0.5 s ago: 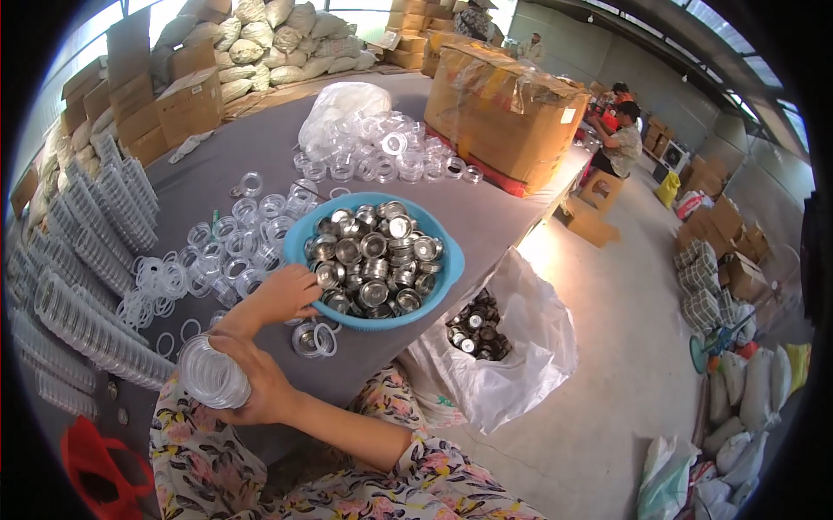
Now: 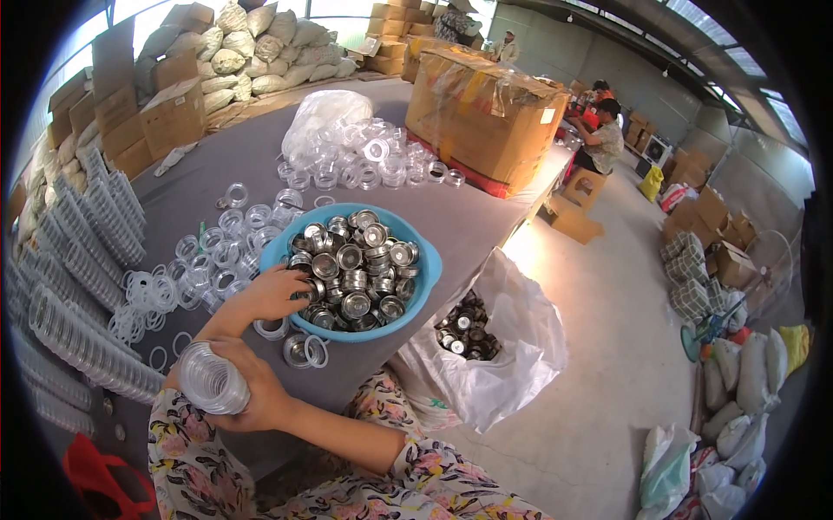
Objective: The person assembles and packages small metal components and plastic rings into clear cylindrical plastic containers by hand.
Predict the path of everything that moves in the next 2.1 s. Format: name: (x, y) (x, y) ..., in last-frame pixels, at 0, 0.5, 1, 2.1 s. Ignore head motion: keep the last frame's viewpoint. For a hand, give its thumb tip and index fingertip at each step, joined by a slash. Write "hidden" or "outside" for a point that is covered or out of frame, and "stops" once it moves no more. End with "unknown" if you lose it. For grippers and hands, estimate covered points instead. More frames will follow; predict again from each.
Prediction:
small round metal cup: hidden (298, 280) (282, 286) (191, 361)
left hand: (307, 302)/(309, 284) (296, 301)/(300, 290) (294, 303)/(296, 296) (200, 405)/(193, 386)
right hand: (212, 412)/(210, 343) (200, 407)/(194, 340) (203, 403)/(196, 335) (201, 400)/(201, 323)

